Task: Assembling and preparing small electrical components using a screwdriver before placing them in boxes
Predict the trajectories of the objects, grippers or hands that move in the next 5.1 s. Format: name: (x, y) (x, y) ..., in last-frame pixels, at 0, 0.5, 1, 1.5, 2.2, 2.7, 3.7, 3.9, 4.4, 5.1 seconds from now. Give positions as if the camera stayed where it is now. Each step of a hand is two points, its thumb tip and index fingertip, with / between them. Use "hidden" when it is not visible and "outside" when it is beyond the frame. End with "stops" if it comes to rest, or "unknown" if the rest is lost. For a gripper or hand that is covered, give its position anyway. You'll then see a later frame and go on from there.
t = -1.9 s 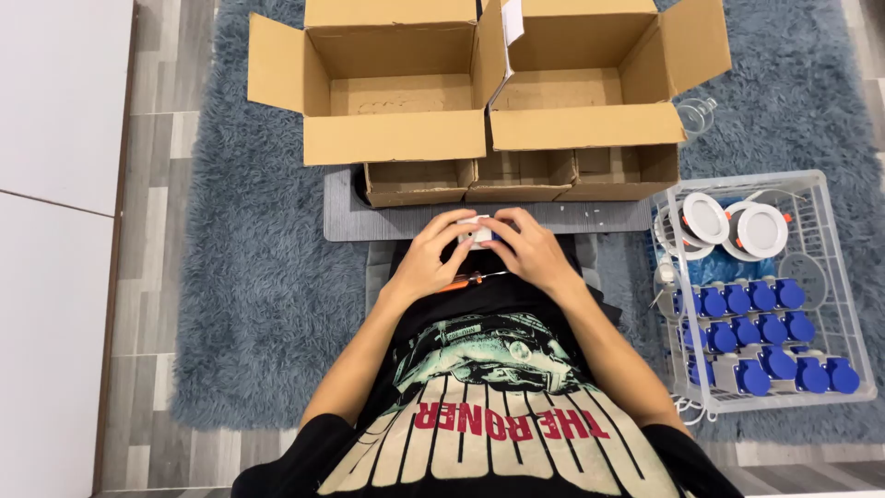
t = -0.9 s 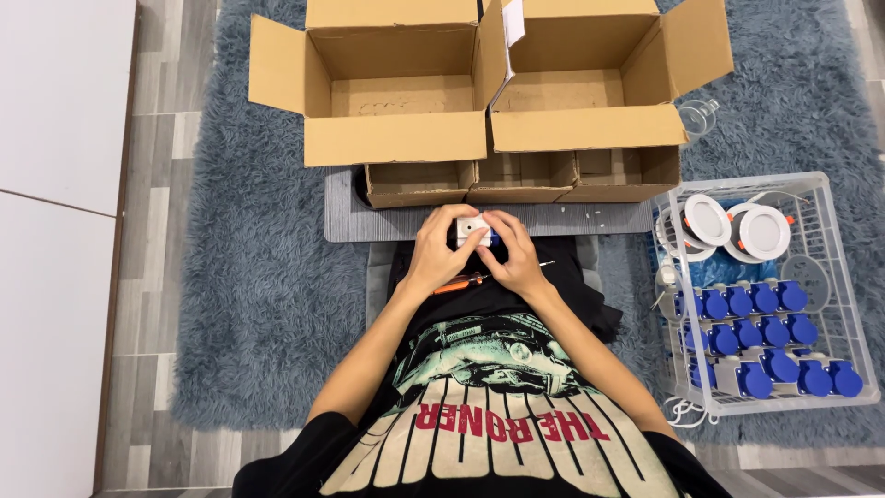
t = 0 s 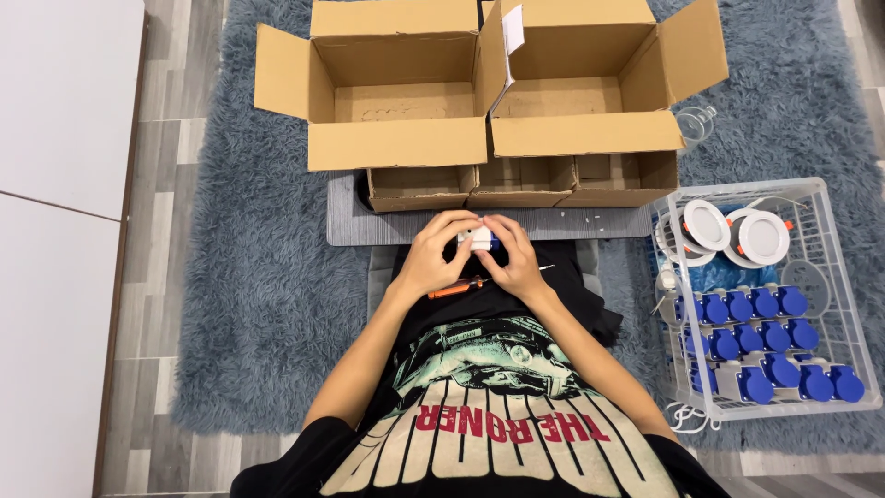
orange-handled screwdriver: (470, 285) (470, 285) (470, 285) (470, 285) (479, 281) (481, 290) (509, 276) (537, 271) (580, 257) (573, 257)
left hand: (469, 238)/(480, 229) (484, 235)/(469, 225) (478, 235)/(476, 223) (495, 221)/(496, 217) (478, 294)/(477, 280) (484, 297)/(485, 286) (511, 276)/(503, 281) (515, 278)/(513, 252) (490, 249)/(493, 226) (491, 251)/(490, 229)
right hand: (476, 251)/(484, 218) (476, 250)/(484, 219) (476, 251)/(484, 219) (475, 252)/(484, 224) (476, 251)/(483, 219) (538, 262)/(550, 239) (556, 287)/(550, 265) (585, 274)/(578, 258) (629, 259)/(620, 252) (620, 258)/(613, 251)

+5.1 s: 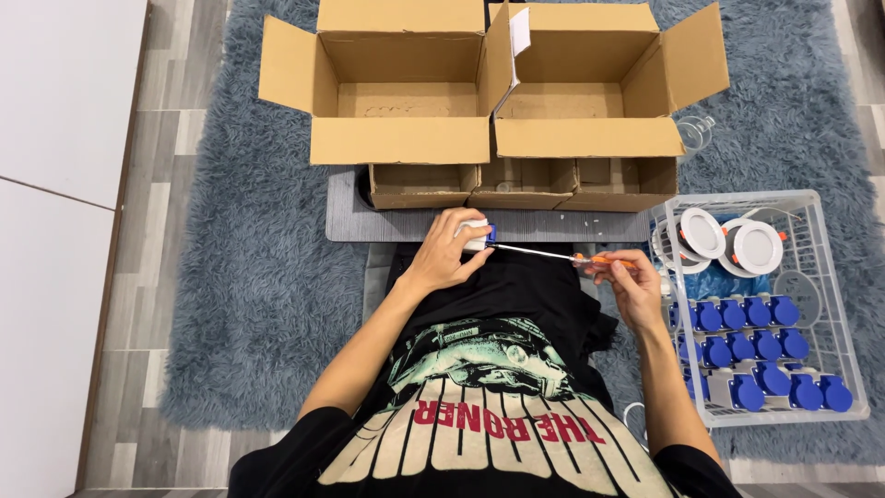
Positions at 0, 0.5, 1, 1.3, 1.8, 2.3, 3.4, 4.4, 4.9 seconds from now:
orange-handled screwdriver: (571, 259) (571, 261) (567, 261) (567, 264) (566, 261) (567, 260) (571, 261) (585, 254) (589, 252)
left hand: (490, 250)/(491, 228) (490, 250)/(491, 228) (484, 254)/(489, 229) (483, 253)/(488, 230) (481, 253)/(488, 230) (482, 255)/(491, 219) (485, 252)/(491, 214) (480, 221)/(485, 218) (481, 238)/(481, 223)
right hand: (618, 260)/(611, 253) (616, 256)/(602, 251) (593, 271)/(596, 254) (599, 256)/(588, 257) (607, 249)/(585, 251) (597, 259)/(592, 251) (603, 257)/(595, 253) (619, 260)/(616, 252) (622, 263)/(619, 248)

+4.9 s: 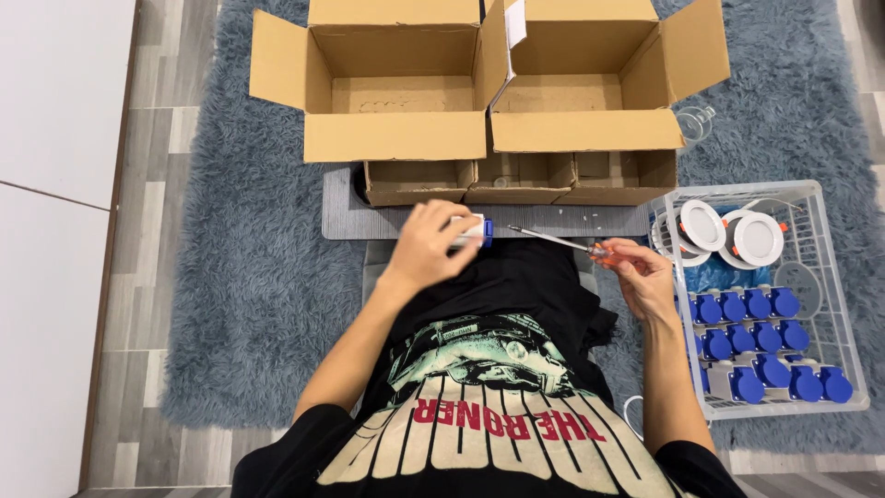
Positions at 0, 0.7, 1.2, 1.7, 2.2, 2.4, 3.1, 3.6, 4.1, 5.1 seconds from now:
orange-handled screwdriver: (586, 249) (579, 248) (572, 251) (568, 251) stops
left hand: (478, 236)/(477, 220) (477, 249)/(489, 226) (486, 252)/(487, 236) (486, 243)/(482, 239) (487, 242)/(483, 235) stops
right hand: (620, 259)/(617, 244) (631, 248)/(621, 239) (624, 247)/(613, 241) (617, 249)/(608, 244) (616, 250)/(606, 244) (612, 248)/(597, 245) (606, 247)/(587, 247) (595, 248)/(583, 245) (590, 262)/(593, 241) (594, 254)/(594, 244)

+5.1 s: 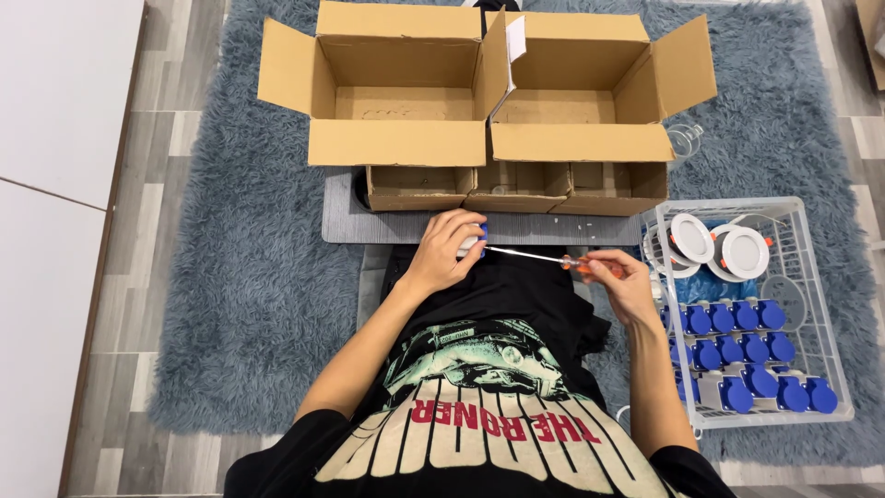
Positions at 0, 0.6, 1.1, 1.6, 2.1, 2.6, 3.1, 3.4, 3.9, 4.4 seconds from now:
orange-handled screwdriver: (560, 260) (562, 259) (563, 259) (563, 260) (563, 260) (563, 260) (566, 263) (570, 261) (576, 258) (581, 255)
left hand: (485, 242)/(482, 235) (485, 243)/(482, 234) (485, 243)/(482, 234) (486, 243)/(483, 234) (483, 247)/(483, 235) (480, 251)/(483, 235) (480, 253)/(487, 229) (482, 247)/(488, 228) (485, 239)/(489, 236) (429, 185)/(430, 186)
right hand: (590, 262)/(589, 252) (586, 268)/(589, 252) (587, 267)/(592, 252) (589, 263)/(593, 250) (588, 264)/(591, 251) (584, 266)/(589, 250) (598, 265)/(593, 259) (599, 268)/(599, 260) (608, 265)/(608, 257) (614, 262)/(613, 255)

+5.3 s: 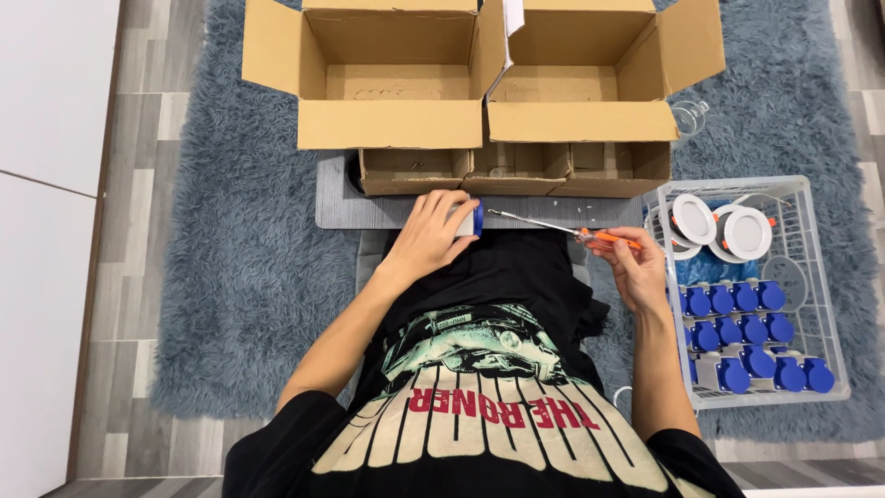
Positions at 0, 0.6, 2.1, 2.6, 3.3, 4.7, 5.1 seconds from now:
orange-handled screwdriver: (574, 232) (564, 242) (555, 242) stops
left hand: (474, 236)/(478, 199) (474, 236)/(478, 221) stops
right hand: (621, 239)/(612, 229) (611, 239)/(601, 234) (580, 253)/(587, 229) (584, 248)/(585, 234) (580, 247)/(582, 235) (582, 242)/(583, 231) (584, 237)/(581, 229)

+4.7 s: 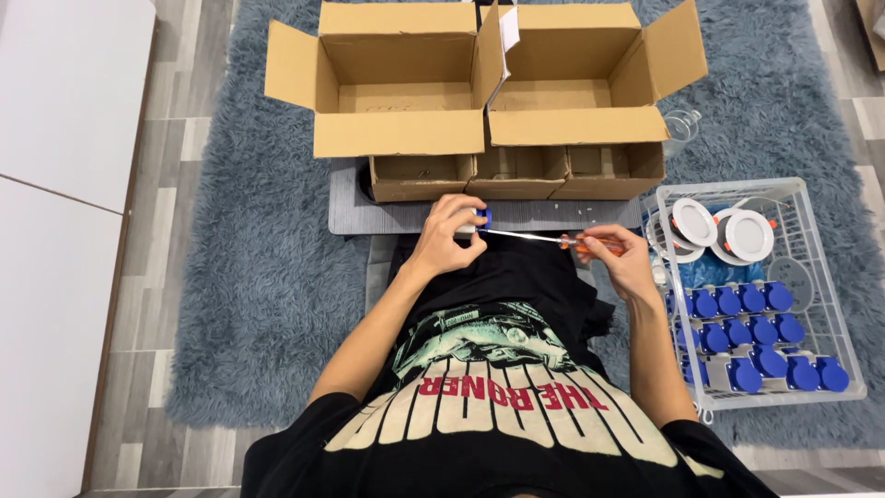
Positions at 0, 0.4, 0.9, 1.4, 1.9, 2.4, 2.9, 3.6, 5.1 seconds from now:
orange-handled screwdriver: (557, 241) (558, 238) (557, 237) (563, 238) (572, 236) (575, 233) (568, 224) (569, 235) (565, 239)
left hand: (477, 235)/(484, 225) (476, 235)/(485, 223) (477, 233)/(484, 222) (480, 231)/(484, 221) (487, 219)/(494, 214) (444, 175)/(445, 173) (481, 229)/(479, 191) (485, 240)/(486, 226) (487, 233)/(486, 224)
right hand: (586, 238)/(587, 228) (588, 233)/(585, 226) (591, 230)/(585, 226) (595, 237)/(591, 230) (609, 237)/(602, 230) (613, 236)/(605, 229) (612, 235)/(608, 221) (619, 231)/(609, 227) (610, 233)/(600, 228)

